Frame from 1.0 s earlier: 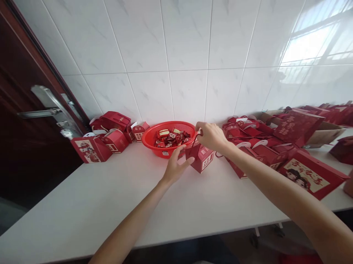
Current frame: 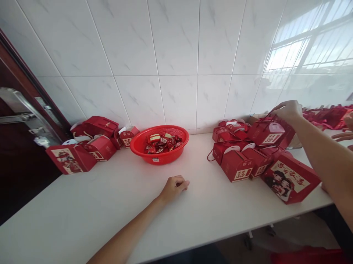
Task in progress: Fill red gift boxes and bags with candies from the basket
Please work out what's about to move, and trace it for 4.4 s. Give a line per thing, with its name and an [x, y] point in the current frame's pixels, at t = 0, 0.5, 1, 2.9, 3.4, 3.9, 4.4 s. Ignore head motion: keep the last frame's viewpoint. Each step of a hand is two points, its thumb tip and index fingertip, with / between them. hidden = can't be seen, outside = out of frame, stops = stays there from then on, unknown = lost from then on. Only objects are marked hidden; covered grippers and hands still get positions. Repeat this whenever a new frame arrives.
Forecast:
small red gift box with cord handle: [268, 132] [266, 134] hidden [238, 130] stops
red illustrated gift bag with scalloped top: [72, 158] [72, 158] [72, 158] hidden [145, 163] [167, 166] [167, 168]

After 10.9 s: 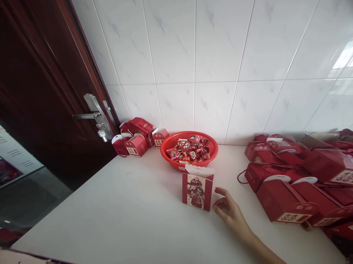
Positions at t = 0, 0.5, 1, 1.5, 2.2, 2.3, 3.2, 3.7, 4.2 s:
red illustrated gift bag with scalloped top: [197, 189] [197, 189] [197, 190] [201, 197] [201, 196] [201, 196] [202, 196] [193, 191] [180, 188]
right hand: [214, 204]/[214, 190] [214, 204]/[214, 191] [213, 203]/[213, 191] [208, 207]/[208, 188] [208, 207]/[209, 189] [208, 208]/[209, 189] [208, 209]/[211, 191] [203, 202]/[203, 185] [195, 205]/[194, 181]

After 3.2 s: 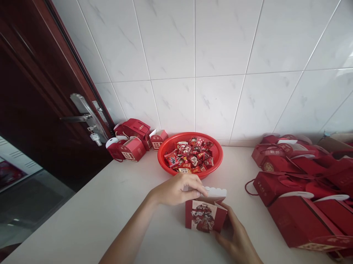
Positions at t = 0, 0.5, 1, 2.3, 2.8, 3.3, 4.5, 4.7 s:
red illustrated gift bag with scalloped top: [205, 213] [194, 205] [180, 202] [180, 204] stops
left hand: [202, 195]/[209, 199] [190, 178]/[196, 181] [177, 155]/[180, 155] [190, 157]/[192, 152] [189, 158]/[192, 154] [190, 165]/[192, 160] [184, 158]/[190, 159] [182, 167]/[191, 163]
right hand: [213, 227]/[215, 203] [206, 221]/[206, 198] [197, 224]/[196, 193] [195, 158]/[192, 153] [195, 153]/[196, 156] [198, 154]/[200, 156] [197, 150]/[200, 152] [198, 151]/[203, 152]

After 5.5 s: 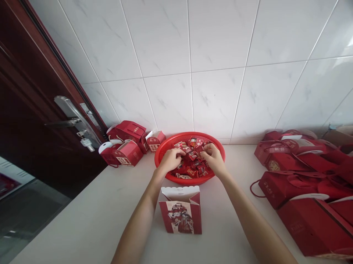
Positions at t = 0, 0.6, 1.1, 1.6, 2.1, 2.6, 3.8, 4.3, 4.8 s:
left hand: [178, 158]/[187, 156] [176, 170]/[178, 159] [180, 170]/[183, 165] [185, 151]/[185, 144] [191, 149]/[191, 144] [182, 169]/[191, 166] [171, 146]/[173, 148] [171, 149]/[175, 147] [193, 149]/[193, 149]
right hand: [201, 152]/[204, 151] [200, 153]/[201, 149] [200, 152]/[202, 152] [200, 148]/[202, 149] [198, 148]/[198, 147] [205, 143]/[207, 145] [205, 143]/[206, 145] [205, 143]/[206, 145] [200, 146]/[199, 146]

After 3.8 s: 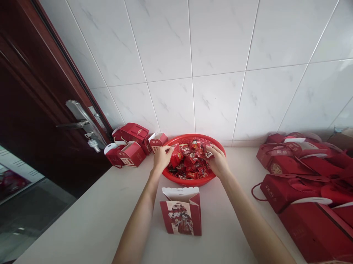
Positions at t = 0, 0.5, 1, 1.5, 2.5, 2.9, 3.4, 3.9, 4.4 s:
left hand: [173, 148]/[175, 150] [173, 151]/[176, 148] [194, 151]/[194, 151] [193, 149]/[193, 150] [196, 152]/[197, 153] [185, 151]/[189, 147] [183, 164]/[185, 157] [183, 161]/[192, 155] [194, 163]/[194, 157]
right hand: [205, 145]/[207, 147] [205, 145]/[206, 147] [200, 148]/[199, 148] [201, 147]/[203, 147] [201, 146]/[200, 144] [205, 144]/[204, 145] [207, 143]/[207, 145] stops

